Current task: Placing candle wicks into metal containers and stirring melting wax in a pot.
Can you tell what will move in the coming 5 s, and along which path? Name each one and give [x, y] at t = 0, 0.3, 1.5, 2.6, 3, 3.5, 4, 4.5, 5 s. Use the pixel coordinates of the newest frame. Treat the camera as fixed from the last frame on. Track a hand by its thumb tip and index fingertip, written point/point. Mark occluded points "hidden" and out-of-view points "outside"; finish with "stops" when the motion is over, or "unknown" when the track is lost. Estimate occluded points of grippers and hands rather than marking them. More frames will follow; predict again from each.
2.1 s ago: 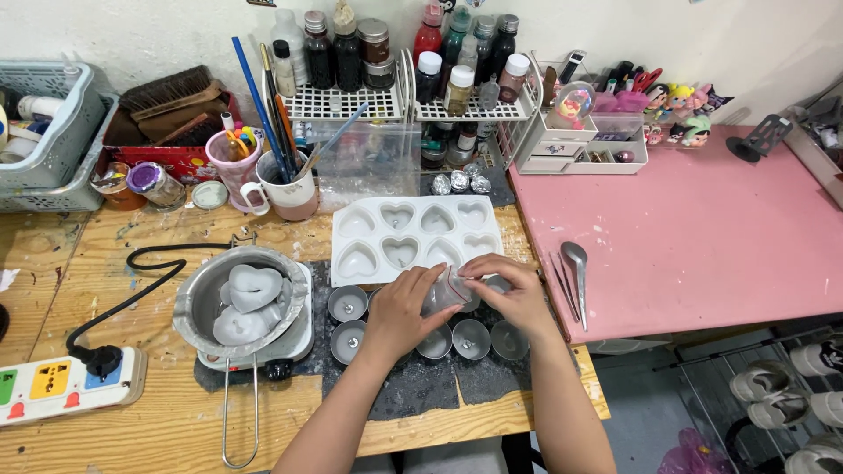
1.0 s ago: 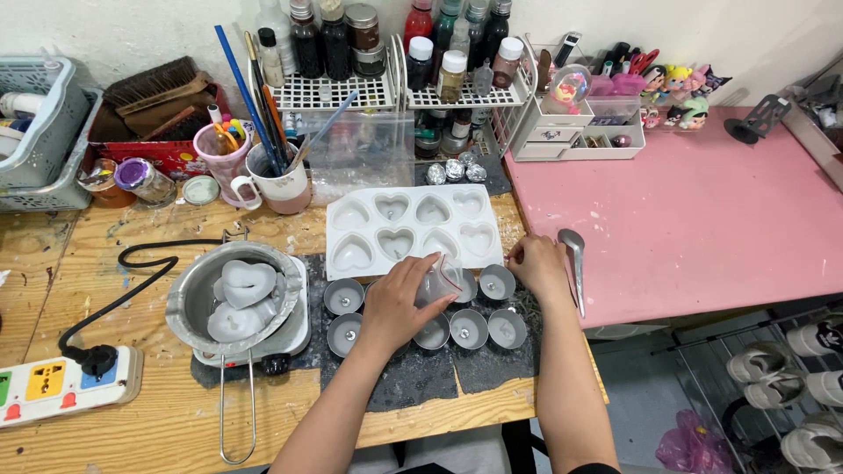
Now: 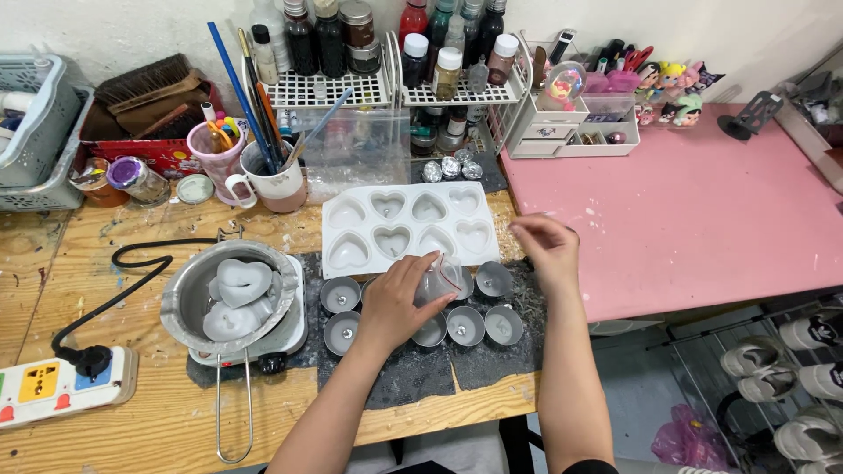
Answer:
right hand: [514, 231]/[516, 221] [479, 260]/[476, 254] [486, 261]/[487, 252] [509, 239]/[513, 232] [465, 280]/[465, 267] [459, 287]/[457, 274] [503, 238]/[502, 233] [528, 255]/[529, 248] [503, 248]/[507, 240]

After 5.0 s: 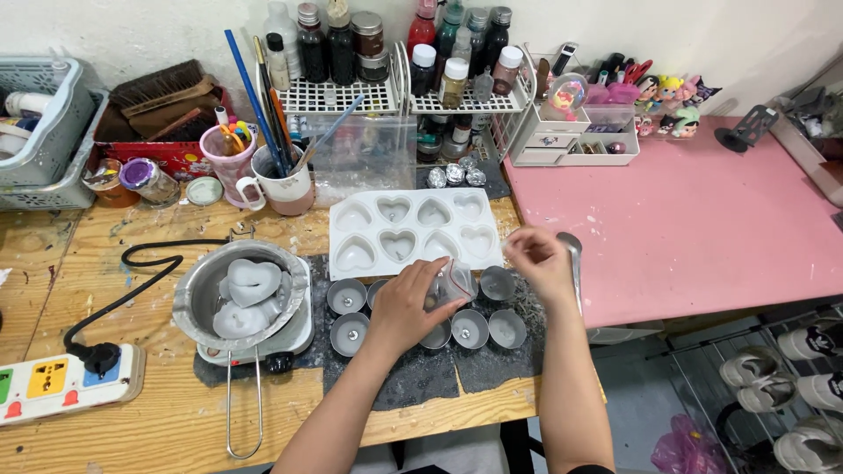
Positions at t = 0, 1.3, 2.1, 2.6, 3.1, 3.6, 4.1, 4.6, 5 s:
small clear zip bag: [450, 286] [437, 278] [448, 286] [444, 287] [443, 298] [441, 295] [439, 294] [435, 288] [472, 246]
left hand: [464, 304]/[445, 258] [453, 292]/[430, 249] [462, 304]/[441, 258] [459, 303]/[433, 254] [438, 279]/[437, 283] [441, 282]/[436, 279] [439, 281]/[438, 279] [418, 269]/[422, 271] [422, 271]/[426, 243]
right hand: [506, 249]/[510, 242] [533, 269]/[543, 265] [484, 269]/[482, 261] [455, 300]/[455, 276] [455, 275]/[452, 273] [451, 283]/[452, 284] [451, 283]/[449, 284] [448, 293]/[440, 268] [469, 264]/[470, 249]

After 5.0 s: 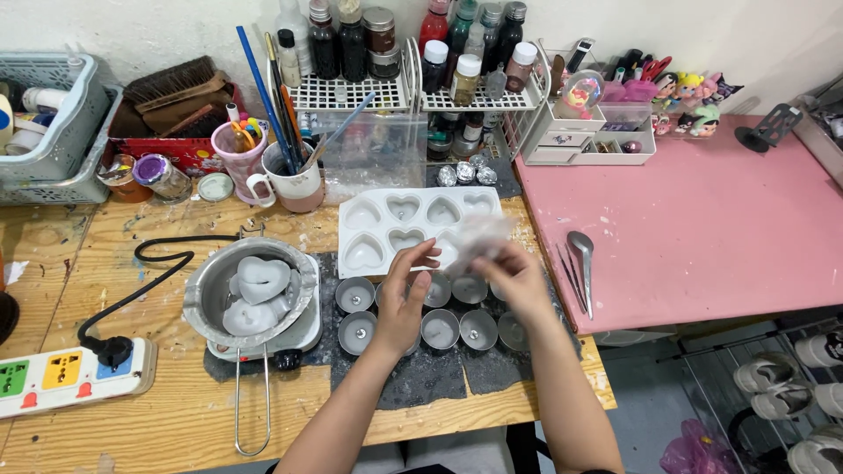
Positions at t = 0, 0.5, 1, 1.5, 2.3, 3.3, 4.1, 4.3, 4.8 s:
small clear zip bag: [479, 246] [547, 227] [537, 235] stops
metal spoon: [585, 265] [585, 265] [585, 265] [585, 265] [572, 269] [156, 348] [122, 362] [140, 364] [70, 403]
metal melting pot with wire handle: [249, 292] [249, 292] [249, 292] [249, 292] [248, 303] [229, 312] stops
heart-shaped wax pieces: [258, 295] [258, 295] [258, 295] [258, 295] [258, 295] [258, 295] [252, 307] [254, 309] [246, 310]
left hand: [429, 272]/[433, 243] [456, 289]/[459, 279] [439, 361]/[448, 354] [238, 385]/[294, 381] [223, 385]/[274, 395] [223, 394]/[278, 402] [224, 393]/[270, 408] stops
right hand: [477, 264]/[477, 250] [541, 234]/[562, 231] [548, 233]/[574, 212] [590, 295]/[608, 291] [589, 277]/[598, 280] [338, 306]/[320, 291] [237, 314]/[248, 309] [249, 299]/[263, 299] [218, 348]/[214, 340]

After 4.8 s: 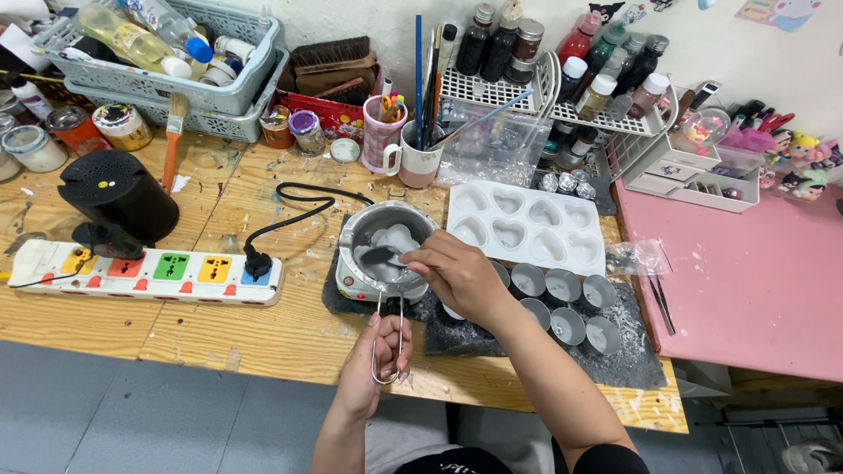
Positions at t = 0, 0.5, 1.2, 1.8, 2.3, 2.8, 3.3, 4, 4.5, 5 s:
metal spoon: [393, 257] [419, 242] [427, 252] [417, 253] [399, 252] [398, 246] [400, 261] [418, 243] [421, 249] [408, 258]
right hand: [409, 267]/[406, 260] [424, 258]/[425, 248] [434, 232]/[443, 241] [425, 252]/[430, 249] [413, 270]/[412, 262] [406, 263]/[409, 254] [412, 272]/[416, 267] [427, 243]/[433, 244] [430, 257]/[434, 255] [421, 272]/[419, 258]

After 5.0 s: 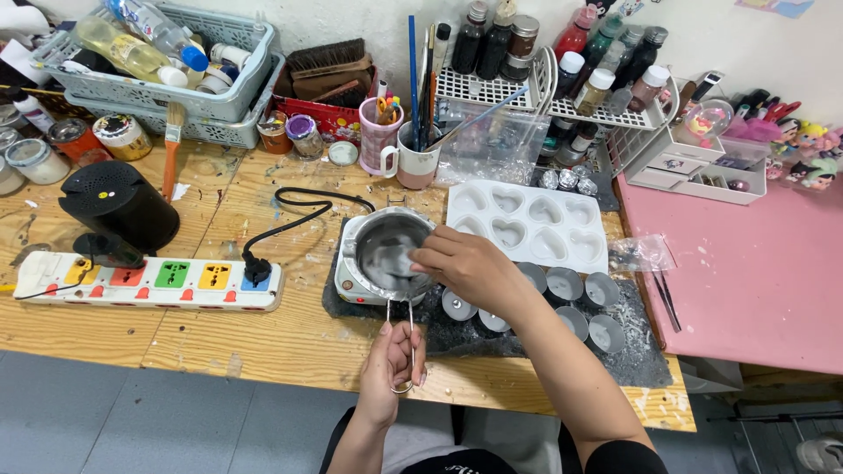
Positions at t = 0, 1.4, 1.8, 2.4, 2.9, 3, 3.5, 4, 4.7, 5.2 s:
metal spoon: [403, 261] [425, 253] [429, 253] [424, 248] [417, 263] [417, 261] [431, 253] [417, 245] [428, 244] [440, 233]
metal melting pot with wire handle: [394, 254] [395, 254] [395, 254] [395, 253] [396, 253] [396, 253] [396, 252] [393, 252] [408, 243] [407, 241]
heart-shaped wax pieces: [391, 262] [386, 260] [387, 259] [383, 259] [377, 261] [377, 259] [387, 258] [390, 257] [408, 255] [409, 253]
left hand: [381, 322]/[415, 344] [381, 320]/[416, 343] [382, 321]/[416, 344] [383, 320]/[416, 343] [384, 321]/[417, 343] [384, 321]/[417, 342] [383, 321]/[417, 344] [381, 320]/[415, 343] [388, 305]/[421, 327] [402, 299]/[420, 312]
right hand: [417, 274]/[415, 260] [430, 267]/[435, 263] [443, 250]/[441, 250] [435, 254]/[435, 249] [441, 243]/[433, 255] [447, 240]/[436, 253] [466, 235]/[457, 243] [424, 268]/[430, 264] [444, 258]/[445, 249] [449, 238]/[456, 234]

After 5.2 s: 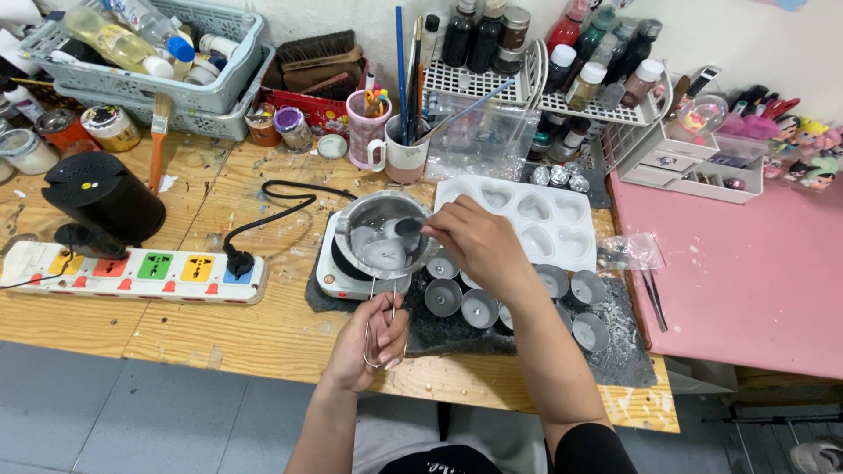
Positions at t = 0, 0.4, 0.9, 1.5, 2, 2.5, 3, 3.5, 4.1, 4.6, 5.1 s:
metal spoon: [415, 228] [400, 224] [399, 233] [401, 232] [407, 250] [396, 228] [386, 247] [391, 227] [403, 231] [410, 228] [410, 228]
left hand: [380, 294]/[398, 307] [390, 297]/[407, 309] [390, 301]/[403, 312] stops
right hand: [424, 233]/[432, 229] [418, 241]/[419, 233] [408, 249]/[406, 238] [416, 250]/[415, 239] [415, 257]/[423, 251] [405, 254]/[407, 243] [396, 261]/[403, 254] [401, 249]/[407, 241] [423, 224]/[420, 226] [425, 225]/[429, 226] [426, 228]/[430, 228]

